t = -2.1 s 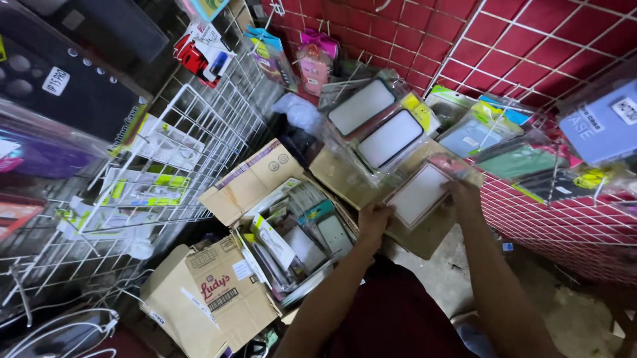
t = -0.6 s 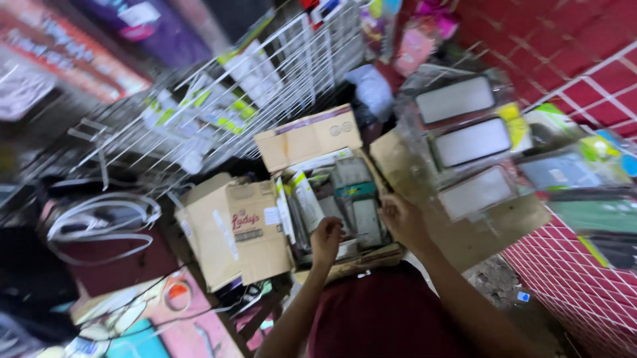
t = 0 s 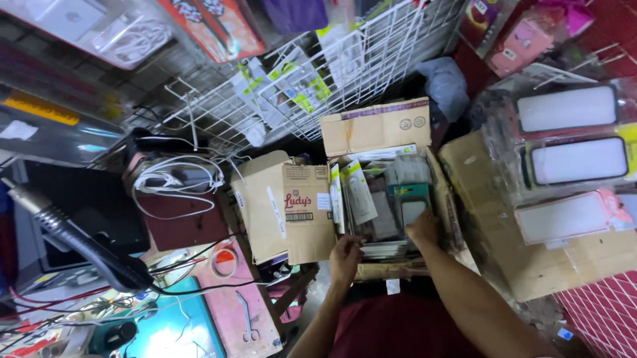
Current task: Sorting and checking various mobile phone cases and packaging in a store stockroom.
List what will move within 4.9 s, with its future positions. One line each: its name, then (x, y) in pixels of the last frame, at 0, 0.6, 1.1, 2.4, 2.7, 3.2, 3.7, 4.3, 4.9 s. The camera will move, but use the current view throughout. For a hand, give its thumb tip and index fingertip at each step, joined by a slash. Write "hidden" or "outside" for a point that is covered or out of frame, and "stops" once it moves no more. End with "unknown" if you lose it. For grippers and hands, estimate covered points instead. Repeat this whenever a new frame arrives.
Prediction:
black-rimmed phone case: (414, 215) (412, 213) (461, 172) (483, 155) (494, 156) (505, 156) (470, 189) (390, 216) (479, 171)
clear case wrapper with teal header: (413, 209) (410, 204) (462, 157) (486, 144) (504, 140) (516, 142) (531, 133) (525, 138) (489, 161)
left hand: (356, 245)/(359, 241) (366, 232)/(368, 227) (423, 208)/(415, 183) (443, 237)/(441, 224) (425, 205)/(424, 193) (433, 196)/(430, 181) (413, 218)/(413, 218) (357, 235)/(359, 225) (439, 200)/(420, 170)
right hand: (408, 228)/(430, 208) (413, 215)/(419, 207) (467, 173)/(455, 152) (529, 123)/(460, 114) (553, 140)/(489, 102) (568, 165)/(507, 108) (567, 145)/(548, 95) (551, 138)/(552, 88) (491, 180)/(453, 132)

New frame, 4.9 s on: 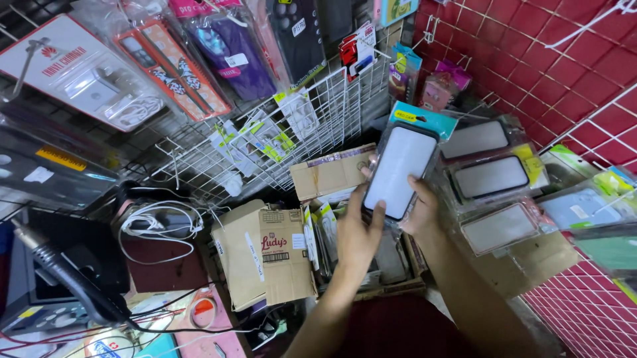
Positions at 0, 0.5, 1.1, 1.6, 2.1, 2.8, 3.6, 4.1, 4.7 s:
black-rimmed phone case: (400, 172) (401, 171) (482, 228) (513, 245) (492, 227) stops
clear case wrapper with teal header: (407, 164) (407, 164) (491, 223) (522, 243) (500, 225) stops
pink phone case: hidden hidden hidden (386, 259) (386, 259) (386, 259) (373, 254) (362, 219) (357, 177)
clear case wrapper with pink hook: hidden hidden hidden (385, 255) (385, 255) (385, 255) (371, 250) (362, 214) (360, 168)
left hand: (383, 204)/(365, 182) (373, 205)/(373, 199) (430, 242)/(431, 238) (470, 249)/(463, 249) (464, 251)/(458, 243) (354, 240)/(354, 234) (344, 251)/(347, 250) (356, 245)/(347, 224) (355, 217)/(338, 189)
right hand: (413, 179)/(385, 150) (416, 175)/(389, 153) (510, 235)/(514, 230) (531, 258)/(536, 255) (537, 249)/(547, 249) (397, 225)/(399, 213) (379, 259)/(393, 240) (371, 221)/(373, 209) (379, 163)/(345, 154)

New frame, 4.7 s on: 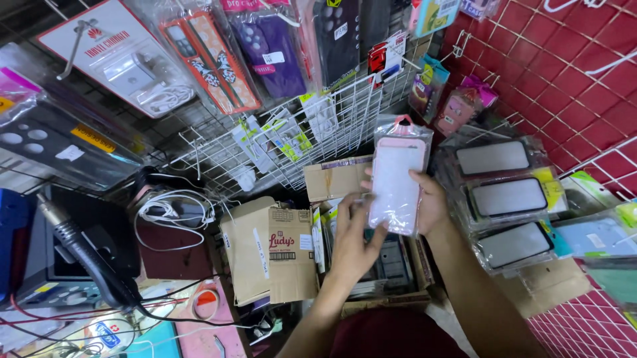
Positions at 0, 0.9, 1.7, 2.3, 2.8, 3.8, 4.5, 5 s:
pink phone case: (396, 185) (406, 181) (412, 185) (418, 182) (420, 181) (409, 184) (412, 185) (418, 180)
clear case wrapper with pink hook: (398, 176) (409, 173) (415, 176) (422, 174) (425, 173) (412, 177) (415, 178) (421, 172)
left hand: (386, 225)/(372, 195) (380, 223)/(380, 210) (395, 218)/(386, 215) (394, 217)/(391, 209) (396, 214)/(391, 207) (388, 214)/(380, 205) (390, 206)/(389, 202) (403, 217)/(400, 211)
right hand: (414, 172)/(378, 161) (422, 171)/(390, 155) (404, 188)/(400, 156) (415, 185)/(406, 154) (421, 184)/(401, 157) (406, 188)/(400, 160) (408, 190)/(402, 159) (430, 171)/(402, 156)

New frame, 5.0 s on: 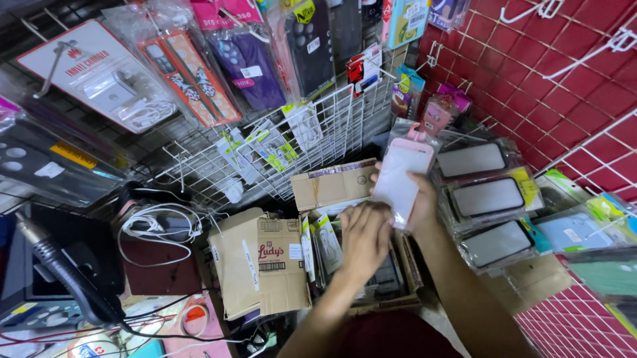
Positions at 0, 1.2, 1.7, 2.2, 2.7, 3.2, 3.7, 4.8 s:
pink phone case: (400, 182) (409, 176) (409, 177) (391, 217) (349, 190) (406, 185) (443, 224) (506, 254)
clear case wrapper with pink hook: (403, 174) (414, 167) (416, 165) (430, 149) (407, 173) (409, 179) (448, 219) (512, 254)
left hand: (389, 219)/(386, 213) (377, 217)/(377, 209) (378, 211)/(380, 210) (361, 248)/(362, 238) (326, 228)/(324, 216) (383, 221)/(371, 208) (403, 246)/(403, 240) (457, 265)/(451, 257)
right hand: (413, 173)/(386, 161) (452, 164)/(410, 143) (450, 167)/(406, 146) (444, 157)/(430, 131) (424, 166)/(408, 159) (422, 184)/(397, 162) (465, 224)/(455, 209) (531, 262)/(547, 263)

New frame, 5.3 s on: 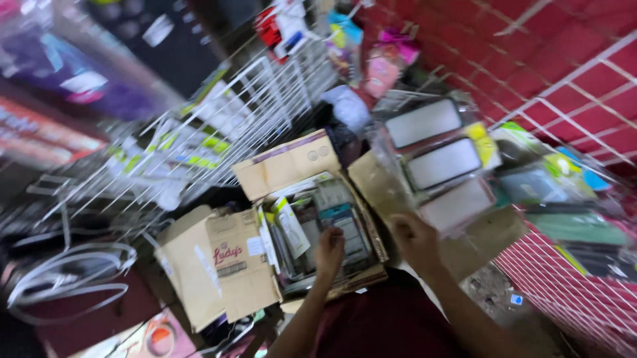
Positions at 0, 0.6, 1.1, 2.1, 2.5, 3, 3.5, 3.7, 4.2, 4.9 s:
blue-rimmed phone case: (347, 236) (348, 228) (339, 232) (323, 190) (326, 182) (333, 176) (333, 176) (334, 169) stops
clear case wrapper with light blue header: (344, 230) (342, 222) (334, 227) (313, 192) (318, 184) (326, 177) (328, 174) (331, 167) (335, 165) (334, 163)
left hand: (341, 237)/(339, 232) (315, 262)/(315, 257) (316, 262)/(317, 258) (311, 243)/(302, 223) (308, 250)/(304, 244) (315, 247)/(305, 230) (332, 227)/(317, 223) (334, 219)/(319, 216) (333, 215)/(319, 215) (328, 213)/(317, 210)
right hand: (393, 224)/(393, 217) (344, 228)/(352, 228) (343, 236)/(351, 213) (342, 181)/(294, 156) (342, 173)/(300, 149) (348, 166)/(309, 139) (341, 171)/(316, 137) (341, 169)/(316, 136) (344, 168)/(324, 131) (336, 169)/(322, 133)

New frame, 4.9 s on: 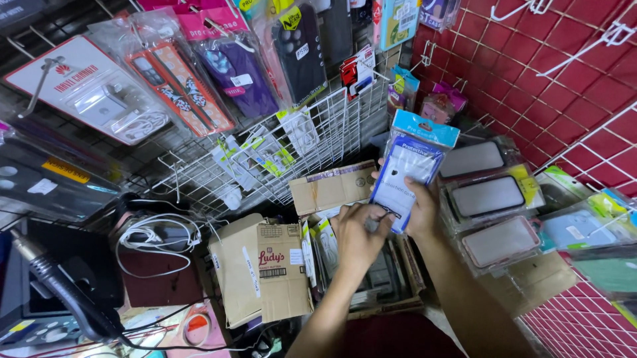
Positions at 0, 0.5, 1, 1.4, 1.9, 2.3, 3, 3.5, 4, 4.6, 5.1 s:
blue-rimmed phone case: (406, 182) (404, 182) (403, 182) (406, 183) (402, 185) (404, 183) (416, 175) (409, 183) (363, 244) (394, 179) (427, 195)
clear case wrapper with light blue header: (410, 172) (408, 173) (407, 173) (410, 174) (405, 176) (406, 175) (422, 166) (417, 173) (435, 161) (401, 175) (434, 190)
left hand: (393, 220)/(383, 216) (391, 218)/(385, 214) (388, 219)/(383, 216) (392, 217)/(388, 211) (391, 215)/(387, 212) (398, 242)/(392, 238) (381, 227)/(379, 218) (376, 217)/(380, 214) (327, 265)/(327, 248) (377, 216)/(362, 198) (396, 224)/(398, 219)
right hand: (409, 180)/(398, 153) (396, 182)/(398, 154) (398, 182)/(398, 154) (401, 185)/(400, 154) (400, 182)/(393, 158) (423, 162)/(392, 156) (459, 160)/(414, 139) (450, 176)/(405, 149) (447, 154)/(427, 142) (419, 174)/(387, 158) (446, 194)/(425, 170)

